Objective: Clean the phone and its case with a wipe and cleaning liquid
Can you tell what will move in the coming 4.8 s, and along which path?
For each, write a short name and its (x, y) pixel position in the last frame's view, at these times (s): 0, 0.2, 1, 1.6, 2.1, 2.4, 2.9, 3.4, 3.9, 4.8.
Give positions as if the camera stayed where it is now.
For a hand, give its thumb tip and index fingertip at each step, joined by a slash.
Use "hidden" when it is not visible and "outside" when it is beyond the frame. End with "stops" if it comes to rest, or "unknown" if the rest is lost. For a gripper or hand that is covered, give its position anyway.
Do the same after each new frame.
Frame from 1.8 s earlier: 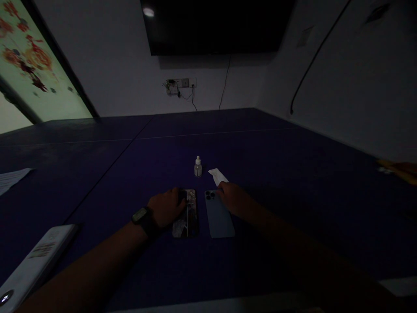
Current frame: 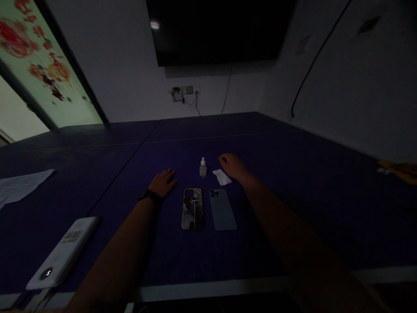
white wipe: (222, 177) (222, 176) (218, 166) stops
white dropper cap: (203, 162) (203, 162) (203, 162) (204, 161) (204, 150) (209, 152) (211, 154) (212, 155) (212, 156) (202, 152)
left hand: (177, 180)/(175, 172) (177, 180)/(175, 172) (194, 163)/(194, 159) (203, 158)/(204, 159) (202, 148)/(202, 148) (206, 149)/(205, 150) (207, 152)/(207, 153) (209, 153)/(210, 154) (208, 152)/(209, 153) (200, 149)/(200, 150)
right hand: (220, 159)/(217, 161) (221, 171)/(224, 173) (218, 162)/(216, 162) (217, 164)/(216, 163) stops

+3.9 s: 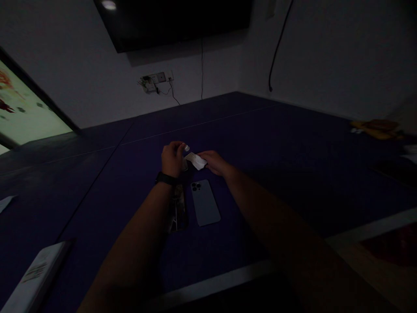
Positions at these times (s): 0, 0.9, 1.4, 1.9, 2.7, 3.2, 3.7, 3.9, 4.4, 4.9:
patterned phone case with white inside: (179, 210) (179, 210) (179, 210) (180, 209) (177, 195) (177, 191) (181, 194) (178, 193) (182, 197) (190, 202)
white wipe: (197, 161) (196, 160) (197, 160) (199, 158) (199, 159) (198, 144) (201, 163) (201, 164) (199, 164) (179, 177)
white dropper cap: (186, 148) (175, 145) (181, 156) stops
left hand: (182, 144)/(184, 145) (173, 142)/(174, 144) (180, 152)/(179, 152) (188, 191)/(172, 203) (181, 191)/(181, 178) (159, 180)/(175, 175) (169, 179)/(184, 180) (161, 178)/(176, 175) (165, 180)/(186, 178) (174, 183)/(191, 178)
right hand: (196, 157)/(194, 157) (197, 156)/(194, 157) (197, 157)/(195, 156) (199, 151)/(197, 153) (201, 150)/(199, 153) (204, 145)/(202, 139) (207, 163)/(204, 159) (206, 163)/(203, 160) (204, 159)/(203, 159) (182, 189)/(170, 185)

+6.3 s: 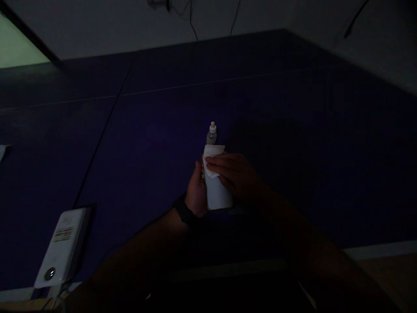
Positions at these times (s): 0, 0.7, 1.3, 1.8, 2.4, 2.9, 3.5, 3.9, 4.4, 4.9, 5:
patterned phone case with white inside: (218, 185) (217, 185) (216, 185) (215, 186) (215, 185) (212, 182) (208, 176) (208, 175) (204, 172) (214, 178) (214, 179)
white wipe: (213, 159) (209, 161) (208, 164) (206, 168) (211, 166) (205, 169) (210, 175) (207, 180) (206, 188) (242, 154) (218, 157)
left hand: (198, 160)/(217, 158) (197, 162)/(214, 157) (199, 161)/(215, 159) (197, 162)/(217, 161) (198, 161)/(220, 160) (197, 160)/(218, 159) (193, 160)/(221, 159) (192, 159)/(217, 156) (188, 158)/(212, 153) (197, 158)/(222, 158) (198, 158)/(221, 156)
right hand: (217, 176)/(203, 169) (214, 180)/(198, 174) (215, 181)/(199, 178) (214, 184)/(200, 182) (217, 182)/(203, 173) (214, 189)/(202, 184) (218, 197)/(206, 194) (217, 197)/(203, 196) (216, 200)/(202, 199) (248, 168)/(235, 155) (231, 172)/(219, 166)

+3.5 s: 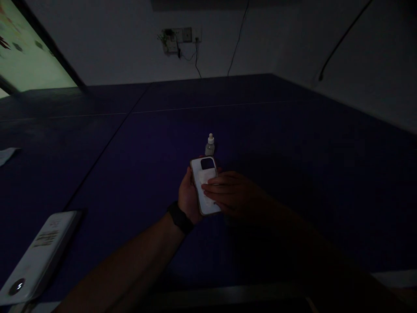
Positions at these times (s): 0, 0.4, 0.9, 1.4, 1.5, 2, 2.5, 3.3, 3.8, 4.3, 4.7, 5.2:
white wipe: (208, 182) (205, 186) (203, 195) (237, 159) (216, 163) (203, 181) (201, 187) (206, 187) (204, 194) (205, 186) (204, 193) (209, 185)
left hand: (192, 168)/(219, 168) (190, 168)/(215, 165) (187, 166)/(210, 162) (196, 166)/(220, 167) (196, 167)/(219, 166) (195, 168)/(213, 165) (189, 167)/(211, 163) (190, 167)/(215, 163) (190, 166)/(215, 166) stops
right hand: (215, 204)/(203, 202) (214, 205)/(200, 203) (213, 208)/(199, 207) (243, 172)/(230, 160) (227, 178)/(216, 172) (212, 191)/(200, 189) (215, 197)/(205, 196) (210, 203)/(208, 200) (210, 203)/(207, 201) (212, 201)/(208, 199) (213, 200)/(209, 200) (214, 198)/(210, 198)

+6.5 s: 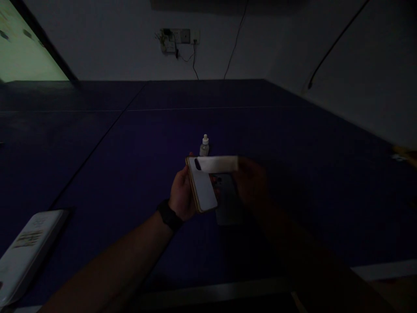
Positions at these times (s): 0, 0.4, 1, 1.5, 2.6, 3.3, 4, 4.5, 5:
patterned phone case with white inside: (202, 184) (200, 189) (196, 195) (195, 193) (197, 194) (195, 193) (195, 196) (195, 195) (198, 186)
white wipe: (219, 164) (206, 174) (203, 199) (203, 189) (203, 202) (203, 195) (209, 174) (207, 182) (215, 175)
right hand: (229, 168)/(220, 166) (214, 183)/(205, 182) (207, 204)/(204, 208) (206, 203)/(204, 206) (207, 210)/(205, 214) (206, 202)/(205, 207) (210, 185)/(205, 188) (208, 195)/(204, 199) (218, 177)/(214, 180)

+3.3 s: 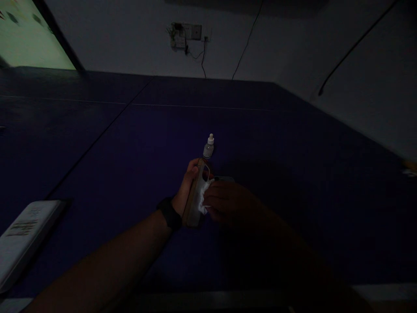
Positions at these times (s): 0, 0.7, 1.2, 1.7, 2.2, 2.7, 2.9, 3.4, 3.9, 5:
patterned phone case with white inside: (196, 194) (196, 196) (196, 196) (199, 187) (205, 194) (202, 187) (200, 186) (195, 180) stops
white wipe: (205, 197) (212, 175) (210, 183) (218, 177) (202, 169) (208, 174) (197, 187) (204, 187) stops
left hand: (197, 166)/(204, 167) (198, 168)/(206, 165) (198, 167)/(207, 167) (195, 160)/(206, 155) (200, 169)/(205, 163) (195, 168)/(202, 158) (195, 166)/(204, 158) (184, 162)/(192, 151) (189, 174)/(190, 154) (190, 181)/(191, 158)
right hand: (207, 204)/(206, 209) (212, 186)/(207, 189) (210, 196)/(204, 200) (222, 179)/(217, 181) (206, 184)/(192, 179) (207, 189)/(197, 185) (203, 197)/(193, 195) (212, 196)/(201, 194) (200, 196)/(199, 200) (197, 198)/(199, 202)

